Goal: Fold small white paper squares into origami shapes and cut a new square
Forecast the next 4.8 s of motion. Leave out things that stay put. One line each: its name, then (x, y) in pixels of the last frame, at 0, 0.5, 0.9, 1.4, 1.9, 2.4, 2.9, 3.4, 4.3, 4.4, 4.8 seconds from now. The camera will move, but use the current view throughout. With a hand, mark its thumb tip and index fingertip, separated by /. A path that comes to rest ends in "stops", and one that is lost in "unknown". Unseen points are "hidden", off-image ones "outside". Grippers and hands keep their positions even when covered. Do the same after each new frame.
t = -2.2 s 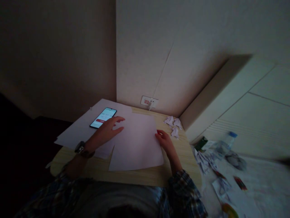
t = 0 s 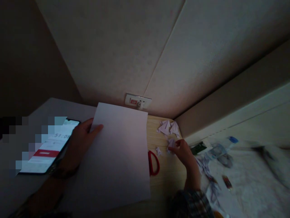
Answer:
large white paper sheet: (116, 157) (117, 158) (117, 159) (117, 160) (117, 159) (119, 159) (123, 158) (118, 164) (123, 177) (121, 175) (119, 201)
folded white origami piece: (171, 145) (173, 144) (173, 136) (173, 127) (173, 127) hidden hidden hidden hidden hidden hidden
tiny white origami piece: (159, 151) (159, 151) (159, 151) (159, 151) (165, 134) hidden hidden hidden hidden hidden hidden
left hand: (104, 125)/(104, 123) (105, 125)/(105, 123) (104, 126)/(106, 125) (106, 126)/(106, 125) (107, 125)/(106, 125) (109, 126)/(109, 124) (109, 127)/(110, 123) (107, 125)/(109, 120) (103, 141)/(105, 133) (100, 143)/(102, 135) (104, 150)/(108, 139)
right hand: (170, 146)/(177, 143) (173, 139)/(175, 139) unknown

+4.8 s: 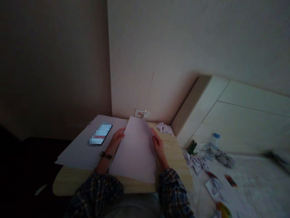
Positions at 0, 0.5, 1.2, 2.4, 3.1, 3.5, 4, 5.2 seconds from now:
large white paper sheet: (135, 150) (134, 154) (134, 154) (140, 156) (140, 156) (137, 167) (138, 170) (139, 172)
left hand: (127, 131)/(128, 129) (127, 132)/(128, 129) (129, 133)/(130, 130) (135, 142)/(135, 134) (135, 141)/(137, 136) (137, 151)/(141, 142) (136, 152)/(141, 143) (139, 156)/(146, 146)
right hand: (152, 136)/(150, 130) (142, 145)/(140, 135) (142, 145)/(138, 139) (146, 143)/(147, 136) (145, 144)/(146, 136) (146, 142)/(146, 138) (148, 139)/(147, 137) (149, 137)/(148, 135)

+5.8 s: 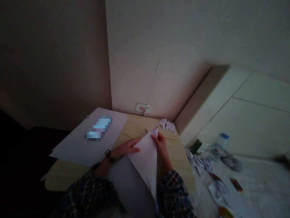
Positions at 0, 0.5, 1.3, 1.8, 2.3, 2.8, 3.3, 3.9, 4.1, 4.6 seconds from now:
large white paper sheet: (139, 168) (137, 168) (138, 169) (138, 170) (138, 171) (138, 170) (138, 171) (140, 164) (140, 159) (139, 150)
left hand: (141, 150)/(145, 145) (142, 149)/(145, 146) (141, 156)/(148, 146) (140, 158)/(148, 147) (141, 155)/(147, 148) (141, 156)/(147, 148) (142, 156)/(148, 149) (140, 142)/(143, 139) (138, 137)/(140, 134) (133, 132)/(135, 130)
right hand: (151, 134)/(150, 132) (151, 134)/(150, 132) (152, 133)/(151, 131) (154, 132)/(153, 130) (156, 132)/(155, 130) (156, 132)/(155, 130) (157, 132)/(157, 130) (148, 135)/(147, 134) (148, 136)/(146, 137) (144, 140)/(143, 140)

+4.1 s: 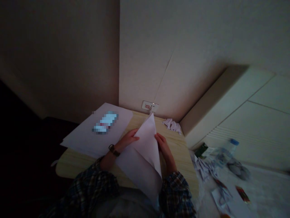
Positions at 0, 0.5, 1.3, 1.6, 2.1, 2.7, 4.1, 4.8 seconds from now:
large white paper sheet: (144, 156) (143, 147) (140, 137) (138, 134) (138, 132) (139, 133) stops
left hand: (143, 134)/(144, 132) (138, 129)/(140, 127) (134, 125)/(134, 123) (131, 123)/(132, 121) (131, 122)/(130, 120) (133, 123)/(134, 121) unknown

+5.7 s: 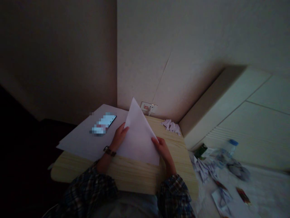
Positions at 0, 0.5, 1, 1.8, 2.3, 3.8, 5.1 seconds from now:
large white paper sheet: (138, 137) (138, 137) (138, 137) (137, 137) (140, 159) (140, 166) (140, 169)
right hand: (150, 138)/(149, 141) (150, 138)/(149, 141) (149, 139)/(148, 141) (151, 138)/(151, 140) (149, 141)/(149, 140) (152, 136)/(151, 135) (156, 134)/(155, 132)

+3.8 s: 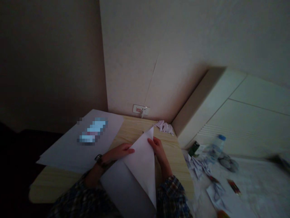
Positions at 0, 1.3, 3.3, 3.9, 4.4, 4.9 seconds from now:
large white paper sheet: (135, 172) (135, 175) (131, 130) (122, 124) (144, 133) (149, 138)
left hand: (137, 150)/(136, 153) (138, 157)/(138, 159) (120, 129)/(120, 128) (112, 132)/(113, 140) (123, 138)/(121, 142) (104, 134)/(103, 141)
right hand: (146, 139)/(144, 138) (149, 136)/(149, 135) (156, 134)/(153, 133) (129, 155)/(125, 159) (140, 147)/(137, 158) (144, 150)/(142, 162)

